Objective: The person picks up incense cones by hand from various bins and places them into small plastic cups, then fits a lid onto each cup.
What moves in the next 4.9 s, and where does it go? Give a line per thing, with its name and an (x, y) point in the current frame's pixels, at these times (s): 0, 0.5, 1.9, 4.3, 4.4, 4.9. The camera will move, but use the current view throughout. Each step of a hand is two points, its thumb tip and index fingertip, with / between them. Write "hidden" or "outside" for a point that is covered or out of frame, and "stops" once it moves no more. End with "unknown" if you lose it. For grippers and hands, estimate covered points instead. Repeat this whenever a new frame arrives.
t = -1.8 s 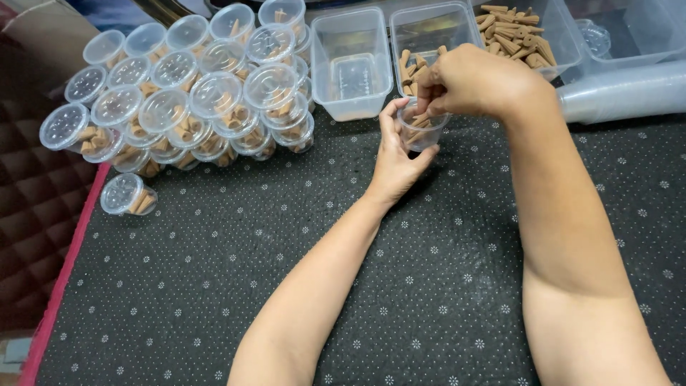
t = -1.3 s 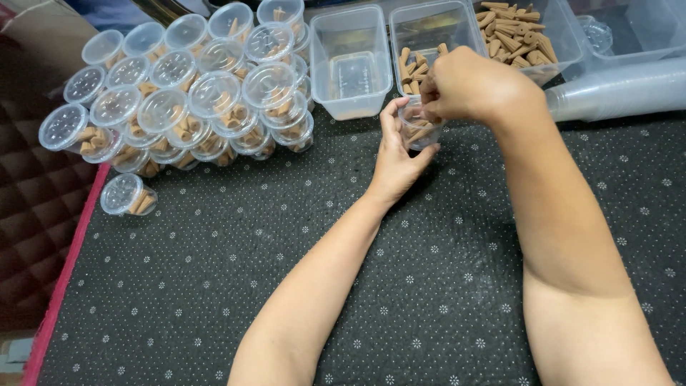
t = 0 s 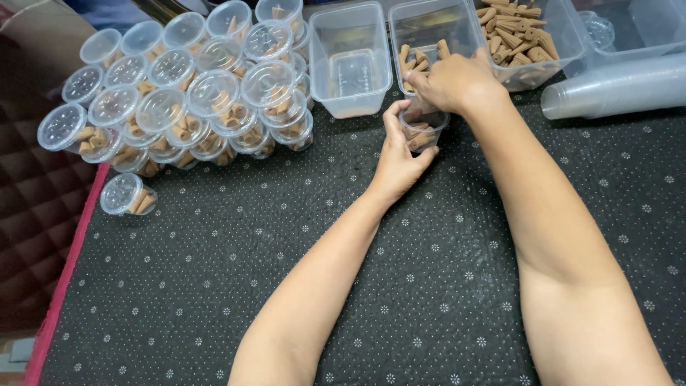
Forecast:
clear plastic cup with incense cones: (423, 130) (421, 126) (429, 131) (428, 127) (428, 131) (394, 203)
round clear plastic lid: hidden hidden hidden (607, 5) (561, 36) (464, 129)
round clear plastic lid: hidden hidden hidden (599, 23) (542, 79) (474, 160)
left hand: (436, 147)/(411, 103) (436, 143)/(408, 100) (443, 151)/(421, 106) (443, 151)/(417, 102) (443, 153)/(416, 104) (412, 225)/(374, 184)
right hand: (404, 70)/(442, 109) (436, 78)/(436, 83) (590, 50)/(573, 6) outside (553, 40)/(558, 30) (458, 153)/(470, 115)

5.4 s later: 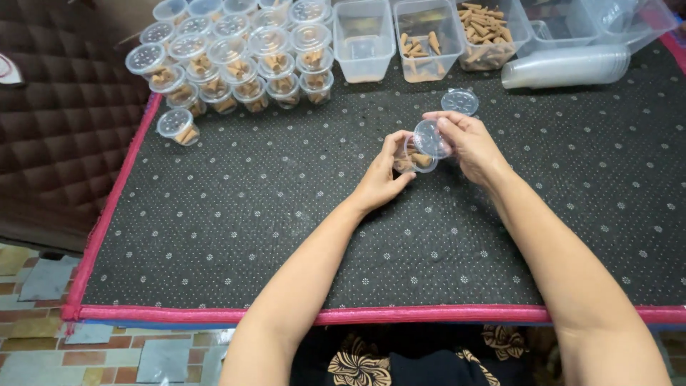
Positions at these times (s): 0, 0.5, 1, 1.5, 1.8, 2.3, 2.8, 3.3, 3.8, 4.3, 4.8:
clear plastic cup with incense cones: (416, 157) (422, 164) (418, 158) (404, 143) (404, 141) (403, 147) (399, 150) (401, 159) (395, 158) (396, 149) (395, 139)
round clear plastic lid: (432, 138) (433, 150) (428, 149) (410, 136) (411, 133) (405, 142) (399, 148) (402, 158) (395, 157) (396, 147) (395, 136)
left hand: (415, 176)/(412, 133) (422, 182)/(419, 134) (423, 176)/(419, 135) (409, 162)/(399, 124) (421, 162)/(400, 127) (412, 158)/(395, 136) (398, 162)/(393, 129) (402, 145)/(405, 141) (394, 139)/(395, 137) (388, 138)/(391, 125) (385, 143)/(387, 120)
right hand: (438, 121)/(426, 114) (430, 133)/(423, 137) (429, 132)/(427, 129) (421, 140)/(417, 134) (423, 139)/(419, 130) (421, 135)/(419, 136) (414, 136)/(414, 140) (412, 144)/(415, 146) (408, 147)/(402, 133) (410, 138)/(399, 118) (416, 133)/(404, 114)

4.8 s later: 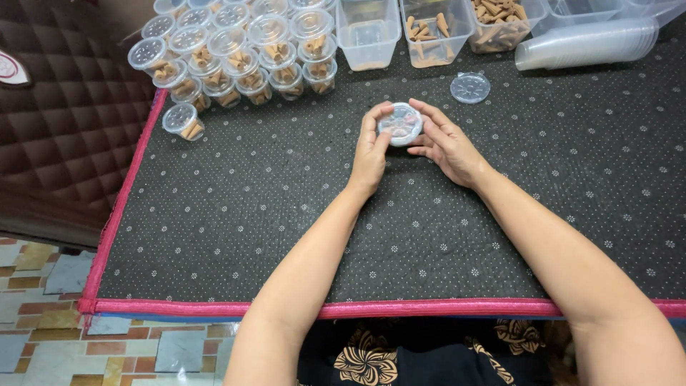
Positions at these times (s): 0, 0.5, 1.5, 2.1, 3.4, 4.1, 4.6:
clear plastic cup with incense cones: (400, 128) (405, 130) (403, 134) (405, 131) (410, 144) (417, 141) (419, 145)
round clear plastic lid: (400, 124) (405, 127) (403, 131) (405, 128) (410, 143) (417, 140) (419, 143)
left hand: (389, 133)/(391, 109) (394, 130)/(389, 115) (388, 123)/(382, 110) (390, 125)/(386, 113) (398, 127)/(404, 120) (405, 132)/(398, 114) (408, 132)/(401, 113)
right hand: (421, 121)/(409, 101) (423, 121)/(411, 101) (418, 127)/(412, 101) (422, 122)/(414, 105) (422, 123)/(418, 117) (425, 121)/(425, 116) (418, 126)/(420, 122)

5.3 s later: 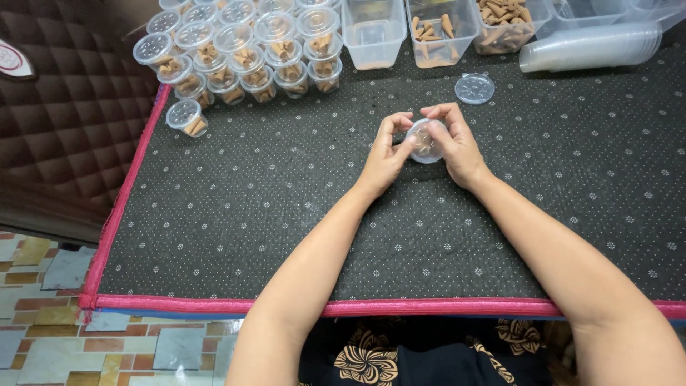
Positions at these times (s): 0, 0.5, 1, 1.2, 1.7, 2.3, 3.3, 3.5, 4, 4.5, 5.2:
left hand: (414, 136)/(411, 125) (418, 139)/(413, 123) (416, 138)/(412, 123) (405, 128)/(411, 116) (406, 129)/(408, 112) (420, 141)/(408, 119) (410, 132)/(400, 114) (417, 139)/(405, 118) (423, 142)/(409, 120) (423, 141)/(410, 117) (414, 135)/(416, 122)

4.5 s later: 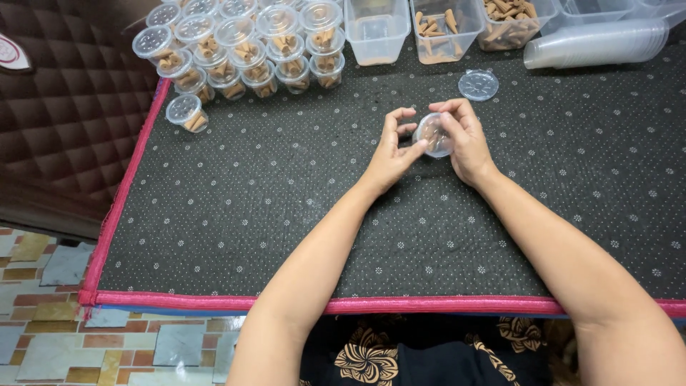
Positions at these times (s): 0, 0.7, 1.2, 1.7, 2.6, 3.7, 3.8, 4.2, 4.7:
clear plastic cup with incense cones: (435, 136) (429, 141) (427, 143) (426, 145) (404, 123) (172, 108) stops
round clear plastic lid: (435, 134) (429, 140) (427, 141) (426, 144) (406, 118) (164, 101) stops
left hand: (426, 138)/(413, 114) (417, 131)/(419, 118) (414, 129)/(418, 121) (416, 131)/(409, 113) (385, 120)/(382, 114) (195, 129)/(152, 114) (197, 128)/(153, 112) (190, 130)/(150, 126) (194, 117)/(158, 114)
right hand: (439, 115)/(438, 112) (433, 120)/(429, 115) (432, 120)/(426, 117) (427, 125)/(422, 120) (425, 114)/(424, 113) (195, 112)/(183, 94) (197, 113)/(185, 94) (202, 117)/(192, 91) (200, 130)/(188, 101)

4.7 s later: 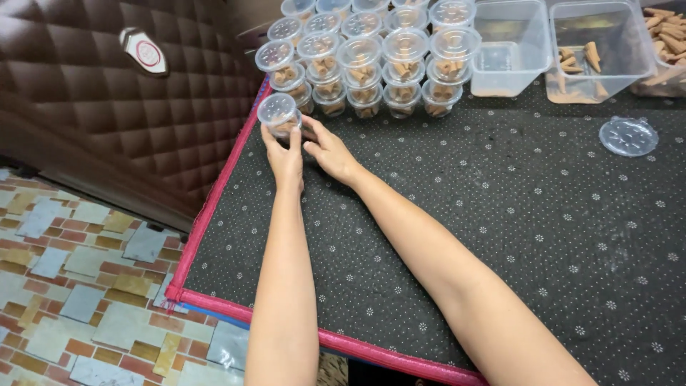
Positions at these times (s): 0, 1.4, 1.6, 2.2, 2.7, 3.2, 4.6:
left hand: (298, 129)/(265, 121) (291, 127)/(265, 117) (293, 131)/(257, 122) (282, 154)/(241, 141) (300, 159)/(274, 140) (505, 185)/(542, 176) (592, 122)/(588, 78)
right hand: (303, 143)/(297, 113) (302, 150)/(297, 116) (302, 151)/(298, 115) (335, 184)/(321, 154) (494, 170)/(475, 147) outside outside

